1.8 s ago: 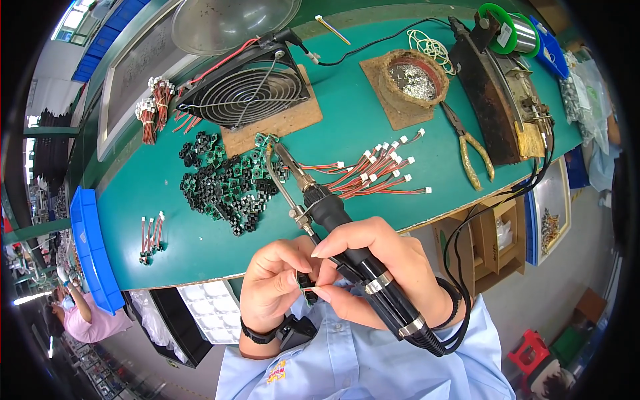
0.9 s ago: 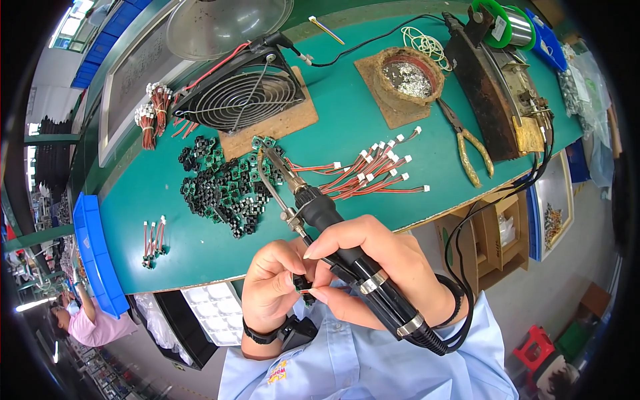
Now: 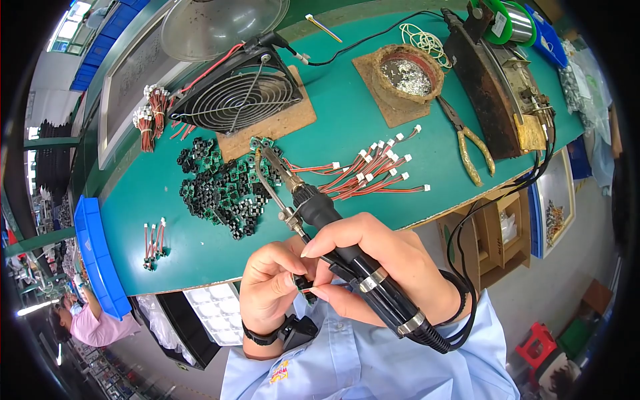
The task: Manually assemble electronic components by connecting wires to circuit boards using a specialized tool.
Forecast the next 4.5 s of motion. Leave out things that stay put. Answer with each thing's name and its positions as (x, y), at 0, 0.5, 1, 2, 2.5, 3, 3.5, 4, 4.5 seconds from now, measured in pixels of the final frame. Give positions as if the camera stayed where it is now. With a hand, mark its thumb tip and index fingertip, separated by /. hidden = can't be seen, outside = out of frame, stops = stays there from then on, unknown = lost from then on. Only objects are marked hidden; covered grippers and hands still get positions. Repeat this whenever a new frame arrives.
black soldering iron with solder feed tube: (329, 225) (327, 225) (348, 206) (376, 286) (377, 281) (379, 281) (379, 282) (380, 286) (398, 287)
small green circuit board with black switches: (305, 287) (305, 287) (319, 268) (278, 232) stops
red and black wire with white connector: (311, 288) (311, 289) (340, 262) (298, 196) stops
left hand: (292, 281)/(291, 270) (288, 279)/(299, 271) (308, 272)/(309, 256) (276, 236)/(264, 229) (283, 239)/(271, 231) (283, 239)/(272, 230) (283, 239)/(271, 232) (277, 239)/(270, 233) (278, 240)/(266, 232)
right hand: (323, 291)/(315, 246) (322, 289)/(313, 245) (328, 276)/(329, 230) (373, 311)/(372, 290) (373, 308)/(371, 285) (375, 309)/(375, 286) (375, 309)/(375, 287) (376, 314)/(375, 289) (391, 320)/(399, 284)

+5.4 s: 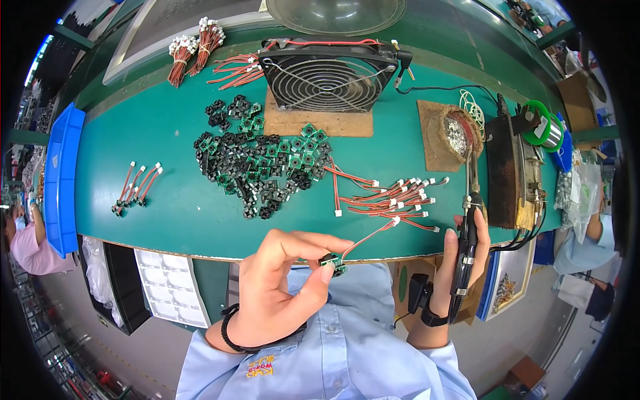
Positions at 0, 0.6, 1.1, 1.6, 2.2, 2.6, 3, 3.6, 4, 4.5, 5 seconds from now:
black soldering iron with solder feed tube: (468, 228) (434, 224) (431, 205) (400, 233) (397, 241) (419, 231) (435, 222) (397, 230) (387, 230) stops
small green circuit board with black switches: (333, 264) (277, 240) (290, 248) hidden hidden hidden (339, 259) (333, 265) (327, 267) stops
red and black wire with white connector: (369, 237) (312, 212) (324, 232) (348, 293) (359, 273) (365, 261) (371, 248) (356, 255) (351, 259) stops
red and black wire with white connector: hidden hidden (393, 207) (366, 267) (372, 266) (375, 265) (375, 265) (364, 286) stops
left hand: (330, 269)/(318, 255) (268, 239)/(263, 232) (279, 241)/(281, 228) (353, 270)/(348, 265) (346, 273)/(357, 265) (353, 273)/(361, 263) (337, 263)/(334, 249) (320, 259)/(336, 244) (313, 261)/(334, 250) stops
right hand: (451, 231)/(476, 209) (410, 236)/(420, 229) (400, 223)/(410, 212) (373, 275)/(382, 260) (378, 277)/(379, 269) (377, 266)/(408, 258) (381, 269)/(429, 249) (347, 285)/(392, 254) (343, 288)/(385, 262) stops

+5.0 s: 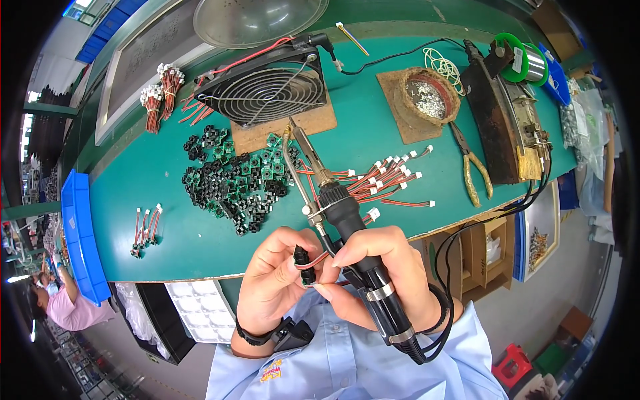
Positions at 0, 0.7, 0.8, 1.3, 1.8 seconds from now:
black soldering iron with solder feed tube: (347, 220) (348, 216) (351, 215) (418, 244) (381, 291)
small green circuit board with black switches: (304, 266) (307, 266) (307, 264) (280, 234) (277, 233)
red and black wire with white connector: (324, 256) (327, 260) (329, 259) (292, 204) (275, 205)
red and black wire with white connector: (342, 283) (345, 276) (346, 274) (327, 217) (311, 205)
left hand: (289, 262)/(307, 249) (297, 267)/(304, 250) (298, 266)/(305, 250) (278, 239)/(280, 230) (272, 237)/(271, 231)
right hand: (322, 284)/(344, 254) (325, 283)/(347, 243) (327, 281)/(350, 241) (378, 304)/(422, 246) (374, 316)/(379, 297)

